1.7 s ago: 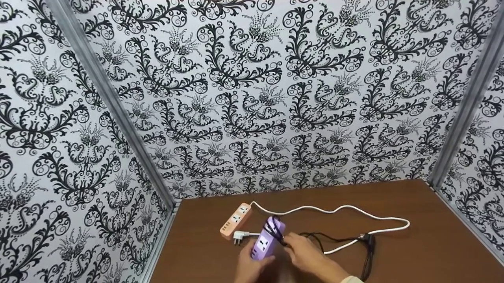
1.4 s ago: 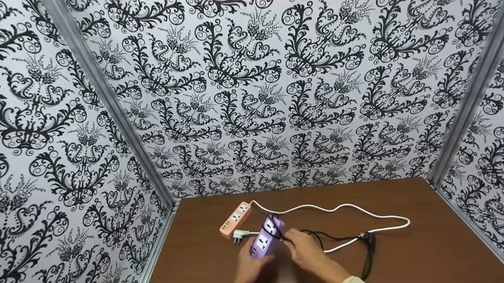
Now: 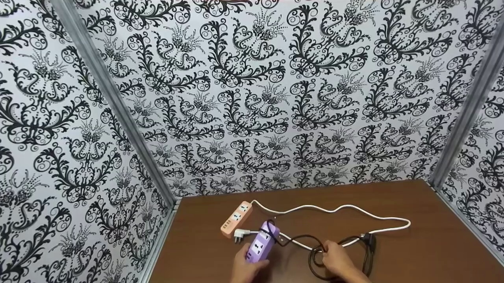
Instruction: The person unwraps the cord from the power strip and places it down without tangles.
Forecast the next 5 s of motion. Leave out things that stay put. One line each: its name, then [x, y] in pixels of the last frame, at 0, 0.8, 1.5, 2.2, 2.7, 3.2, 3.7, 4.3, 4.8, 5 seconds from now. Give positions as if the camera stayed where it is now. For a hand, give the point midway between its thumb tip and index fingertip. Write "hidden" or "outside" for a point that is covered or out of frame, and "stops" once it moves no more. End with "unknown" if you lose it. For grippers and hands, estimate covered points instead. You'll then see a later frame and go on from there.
right hand: [324, 256] [326, 259] [319, 242] [289, 252] [287, 247] [306, 232] [323, 241] [317, 253] stops

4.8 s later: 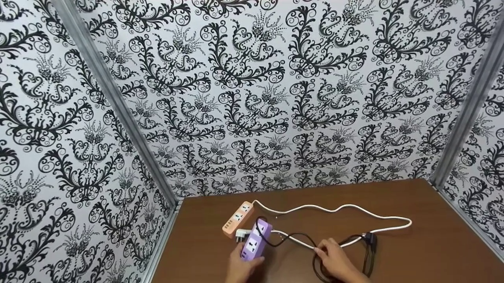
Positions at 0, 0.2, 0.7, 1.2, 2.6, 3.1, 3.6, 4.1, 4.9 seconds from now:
purple power strip with black cord: [256, 241] [256, 241] [255, 244] [237, 254] [230, 263] [229, 262] [233, 262] [243, 259] [244, 259]
left hand: [260, 256] [260, 254] [254, 255] [234, 260] [281, 269] unknown
right hand: [318, 254] [318, 253] [326, 239] [350, 223] [368, 218] [367, 220] [381, 220] [386, 220] [351, 244]

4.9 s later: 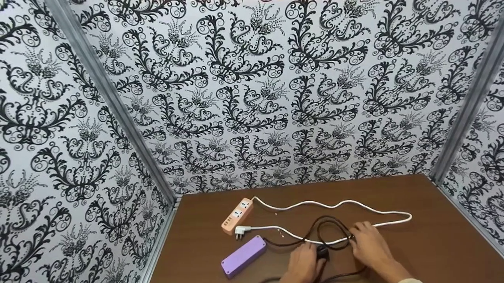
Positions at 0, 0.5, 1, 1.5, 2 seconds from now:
purple power strip with black cord: [243, 256] [243, 256] [243, 255] [233, 252] [212, 259]
left hand: [320, 256] [289, 259] [267, 249] [252, 253] [231, 262]
right hand: [351, 240] [349, 248] [343, 250] [357, 264] [399, 262]

